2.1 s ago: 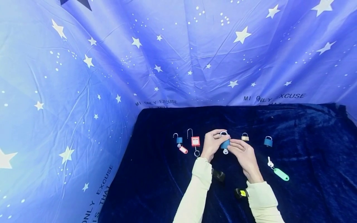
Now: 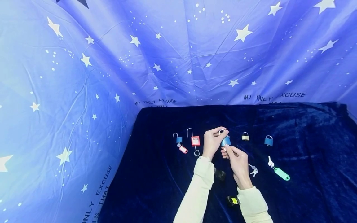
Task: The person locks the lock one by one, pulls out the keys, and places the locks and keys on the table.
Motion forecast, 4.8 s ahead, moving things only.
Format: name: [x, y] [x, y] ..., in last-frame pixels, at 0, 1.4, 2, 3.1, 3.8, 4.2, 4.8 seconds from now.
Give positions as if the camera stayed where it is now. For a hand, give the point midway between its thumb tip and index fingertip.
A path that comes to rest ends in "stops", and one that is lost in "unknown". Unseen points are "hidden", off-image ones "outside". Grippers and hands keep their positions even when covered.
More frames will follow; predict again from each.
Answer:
large blue padlock: [225, 140] [229, 139] [228, 137] [220, 129] [223, 131] [226, 133] [225, 133]
silver key with ring: hidden hidden [229, 145] [226, 144] [225, 159] [226, 161] [227, 161]
left hand: [232, 130] [235, 130] [232, 132] [224, 124] [227, 126] stops
right hand: [229, 146] [231, 145] [231, 145] [232, 149] [231, 164] [233, 167] [236, 169]

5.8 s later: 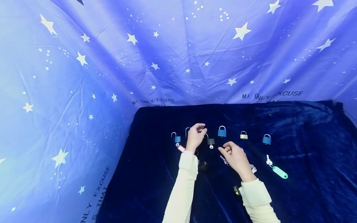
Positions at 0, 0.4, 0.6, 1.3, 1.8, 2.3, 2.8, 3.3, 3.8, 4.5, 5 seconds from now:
left hand: [211, 127] [211, 132] [212, 135] [214, 140] [216, 141] [216, 139] [216, 139] [211, 137] [215, 136] [217, 136] [217, 131]
right hand: [226, 148] [222, 142] [222, 142] [218, 143] [220, 141] [220, 139] [221, 140] [222, 141] [221, 142] [218, 144] [214, 147]

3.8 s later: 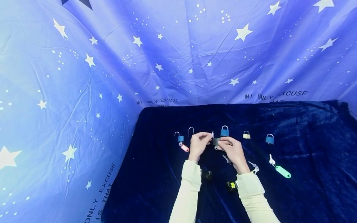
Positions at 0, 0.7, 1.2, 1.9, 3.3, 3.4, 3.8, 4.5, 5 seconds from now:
left hand: [217, 135] [220, 135] [219, 131] [221, 130] [224, 130] [223, 130] [221, 130] stops
right hand: [224, 141] [221, 143] [217, 146] [218, 144] [220, 144] [219, 144] stops

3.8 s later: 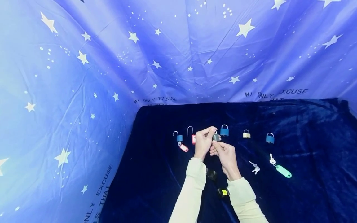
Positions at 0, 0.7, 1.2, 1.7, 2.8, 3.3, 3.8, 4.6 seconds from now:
black padlock: [216, 136] [215, 138] [215, 136] [214, 139] [217, 135] [214, 134] [214, 135] [208, 127]
small silver key: hidden hidden hidden hidden hidden [214, 142] [214, 144] [212, 156]
left hand: [221, 130] [222, 131] [221, 131] [219, 134] [223, 134] [218, 134] [218, 134] [213, 126]
right hand: [217, 143] [217, 145] [216, 143] [216, 146] [219, 143] [222, 144] [220, 144] [219, 159]

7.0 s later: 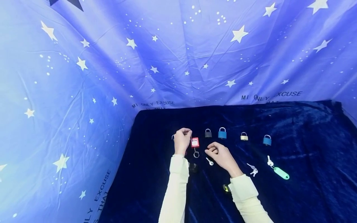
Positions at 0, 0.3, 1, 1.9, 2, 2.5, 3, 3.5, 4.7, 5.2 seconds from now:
left hand: [196, 131] [193, 136] [197, 140] [197, 138] [197, 138] [195, 138] [196, 131] [198, 130] [201, 135] [198, 133]
right hand: [212, 150] [207, 146] [202, 146] [204, 142] [204, 142] [205, 144] [202, 147] [201, 147] [204, 145] [202, 149]

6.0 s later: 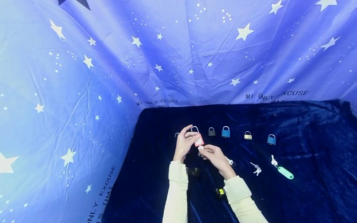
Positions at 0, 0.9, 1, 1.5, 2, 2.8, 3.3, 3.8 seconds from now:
red padlock: [199, 140] [198, 138] [198, 136] [200, 135] [203, 135] [194, 128] [195, 129] [198, 131]
long silver key with ring: [201, 149] [201, 147] [201, 146] [202, 145] [204, 145] [199, 148] [196, 155] [197, 158]
right hand: [205, 150] [205, 149] [205, 149] [207, 148] [208, 148] [204, 153] [202, 160] [203, 164]

